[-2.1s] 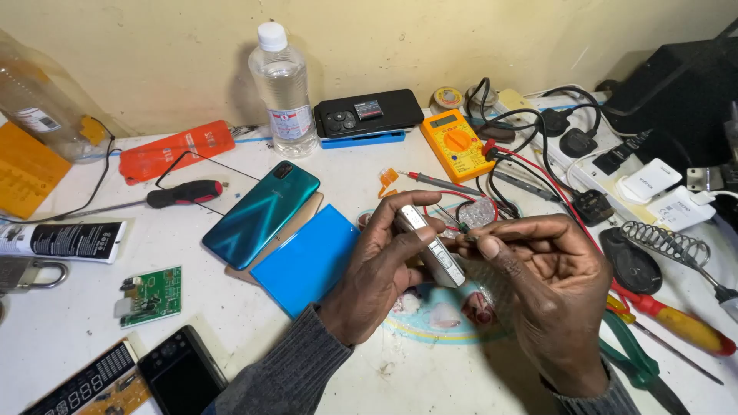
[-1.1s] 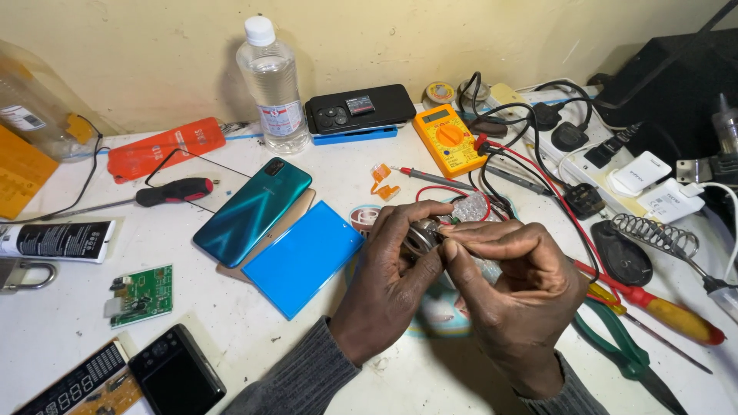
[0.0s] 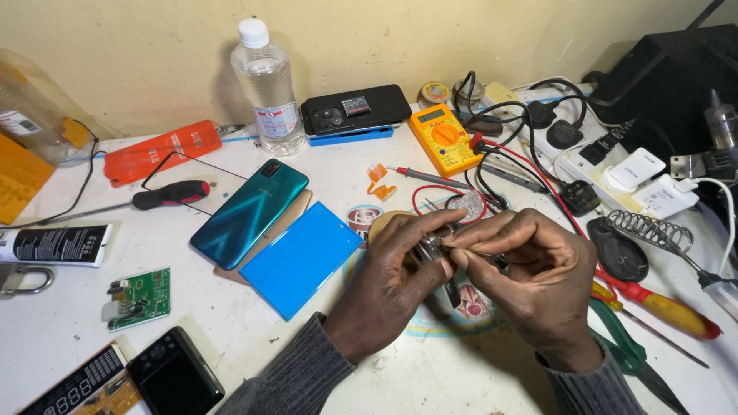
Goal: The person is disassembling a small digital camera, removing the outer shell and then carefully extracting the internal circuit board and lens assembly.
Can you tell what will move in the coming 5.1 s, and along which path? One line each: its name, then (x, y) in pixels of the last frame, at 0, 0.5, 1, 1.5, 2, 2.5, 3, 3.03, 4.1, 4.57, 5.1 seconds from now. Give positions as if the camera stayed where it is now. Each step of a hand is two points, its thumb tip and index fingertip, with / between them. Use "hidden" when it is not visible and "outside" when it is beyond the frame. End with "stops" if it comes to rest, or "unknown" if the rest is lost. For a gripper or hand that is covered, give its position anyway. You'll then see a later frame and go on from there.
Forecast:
small silver digital camera: (436, 256) (409, 240) (412, 243) (406, 240) (407, 244) (426, 255) (412, 244) (412, 243) (427, 259) (417, 244) (414, 241)
thin metal pry tool: (484, 257) (427, 246) hidden hidden hidden (468, 250) (431, 246) (431, 246) (474, 259) stops
left hand: (450, 261)/(462, 210) (403, 214)/(425, 187) (408, 218)/(431, 192) (410, 217)/(428, 189) (405, 219)/(428, 192) (414, 224)/(442, 206) (405, 218)/(430, 197) (405, 217)/(429, 197) (431, 240)/(442, 208) (415, 226)/(425, 195) (414, 223)/(423, 193)
right hand: (456, 254)/(484, 257) (430, 254)/(451, 262) (427, 250)/(448, 259) (417, 247)/(433, 260) (420, 246)/(434, 255) (440, 246)/(464, 250) (432, 249)/(453, 257) (432, 249)/(451, 256) (444, 265)/(464, 260) (444, 257)/(474, 263) (441, 253)/(470, 262)

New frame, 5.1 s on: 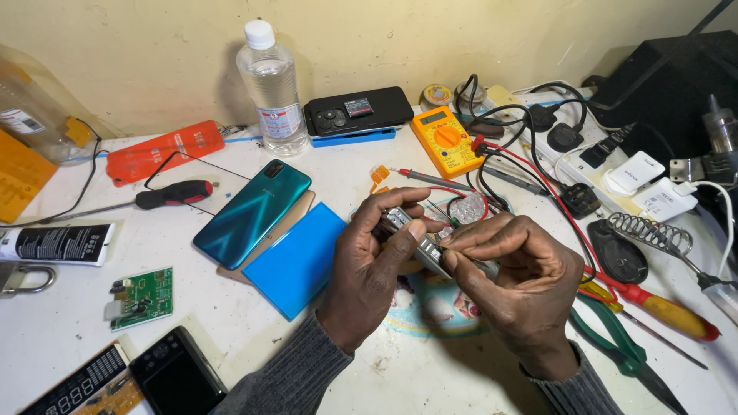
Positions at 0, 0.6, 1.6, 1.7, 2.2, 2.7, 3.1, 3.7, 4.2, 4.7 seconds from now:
small silver digital camera: (419, 242) (413, 240) (407, 232) (408, 232) (405, 227) (390, 226) (392, 237) (382, 245) (375, 243) (372, 226)
thin metal pry tool: (479, 263) (457, 274) (484, 268) (486, 268) (459, 258) (460, 256) (496, 258) (497, 270) (477, 239) (455, 248)
left hand: (419, 224)/(428, 194) (419, 224)/(425, 192) (402, 212)/(417, 175) (404, 212)/(417, 177) (400, 212)/(409, 181) (379, 199)/(397, 172) (372, 196)/(405, 173) (375, 201)/(427, 176) (373, 201)/(432, 181) (360, 186)/(358, 201)
right hand: (445, 254)/(474, 262) (440, 250)/(459, 267) (456, 267)/(482, 269) (455, 267)/(485, 271) (451, 255)/(478, 267) (454, 260)/(482, 267) (480, 256)/(510, 262) (487, 275)/(510, 275) (464, 249)/(489, 242) (438, 253)/(427, 242)

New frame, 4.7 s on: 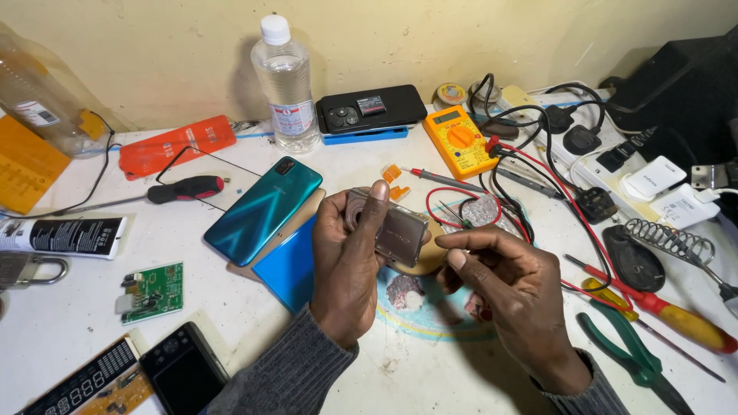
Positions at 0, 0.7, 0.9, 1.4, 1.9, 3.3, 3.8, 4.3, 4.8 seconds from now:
small silver digital camera: (386, 227) (421, 231) (427, 224) (424, 225) (419, 222) (426, 236) (419, 231) (418, 224) (413, 215)
thin metal pry tool: (470, 252) (476, 246) (478, 244) (482, 239) (487, 249) (514, 236) (486, 227) (474, 229) (472, 240)
left hand: (376, 186)/(373, 202) (408, 201)/(407, 210) (417, 199)/(416, 162) (416, 205)/(424, 172) (409, 202)/(412, 173) (410, 212)/(419, 186) (402, 202)/(415, 179) (397, 197)/(410, 173) (418, 216)/(405, 171)
right hand: (453, 256)/(441, 245) (445, 261)/(456, 239) (445, 263)/(456, 232) (472, 246)/(499, 221) (463, 245)/(457, 235) (508, 247)/(503, 213) (494, 231)/(485, 214) (483, 236)/(483, 231) (481, 242)/(498, 236)

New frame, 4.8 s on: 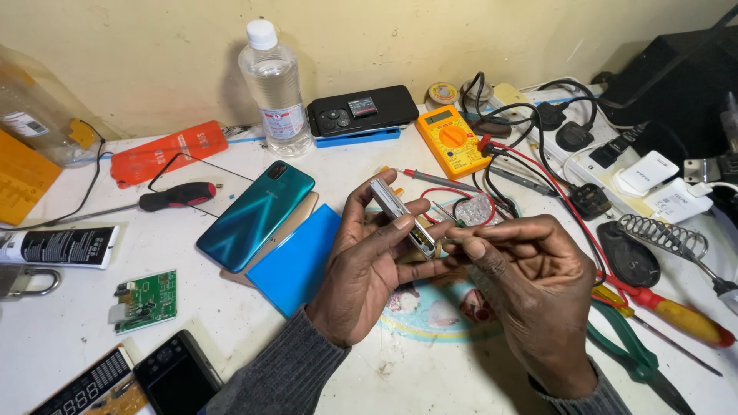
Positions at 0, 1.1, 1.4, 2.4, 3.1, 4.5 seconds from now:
small silver digital camera: (402, 218) (421, 239) (437, 245) (431, 246) (423, 251) (424, 246)
thin metal pry tool: (461, 242) (458, 250) (464, 246) (463, 252) hidden (457, 262)
left hand: (407, 219)/(394, 173) (410, 224)/(418, 183) (443, 249)/(440, 197) (455, 260)/(420, 206) (445, 261)/(403, 207) (415, 234)/(394, 211)
right hand: (470, 244)/(487, 237) (464, 258)/(490, 266) (476, 254)/(504, 262) (460, 254)/(484, 277) (444, 257)/(467, 285) (454, 265)/(480, 276)

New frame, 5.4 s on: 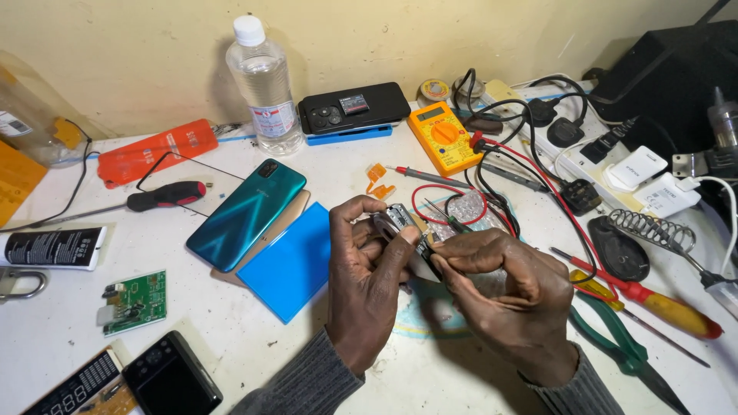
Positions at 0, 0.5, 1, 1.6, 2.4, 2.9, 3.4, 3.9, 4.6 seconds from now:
small silver digital camera: (411, 241) (400, 233) (394, 227) (392, 226) (393, 225) (392, 226) (392, 226) (391, 229) (386, 230)
thin metal pry tool: (443, 251) (442, 248) (439, 261) (439, 258) (467, 270) (466, 270) (466, 271) (437, 259) (423, 266)
left hand: (412, 232)/(384, 210) (391, 220)/(367, 207) (379, 215)/(355, 195) (379, 209)/(351, 201) (386, 212)/(352, 200) (386, 213)/(352, 198) (388, 213)/(352, 197) (389, 216)/(353, 198) (387, 221)/(353, 205)
right hand: (437, 261)/(455, 265) (446, 256)/(471, 265) (443, 266)/(472, 277) (445, 261)/(471, 271) (447, 261)/(470, 273) (447, 262)/(472, 274) (448, 261)/(471, 273) (442, 261)/(461, 272) (421, 271)/(433, 289)

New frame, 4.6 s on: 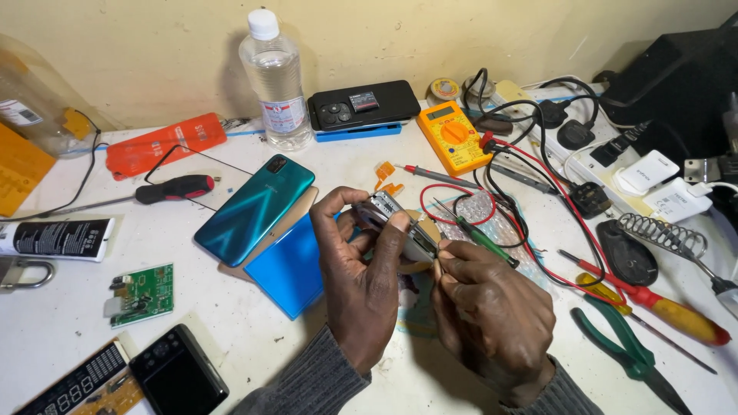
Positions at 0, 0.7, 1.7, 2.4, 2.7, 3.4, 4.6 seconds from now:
small silver digital camera: (399, 228) (402, 231) (402, 225) (413, 232) stops
thin metal pry tool: (437, 265) (442, 261) (459, 251) (461, 260) (461, 260) (457, 260) (446, 258)
left hand: (401, 219)/(366, 202) (401, 218)/(369, 198) (407, 218)/(374, 207) (420, 223)/(419, 210) (420, 226)/(414, 211) (420, 228)/(400, 205) (423, 232)/(389, 206)
right hand: (435, 271)/(447, 289) (443, 272)/(463, 272) (462, 259)/(491, 268) (453, 264)/(480, 283) (453, 261)/(478, 279) (457, 261)/(488, 282) (449, 270)/(482, 274)

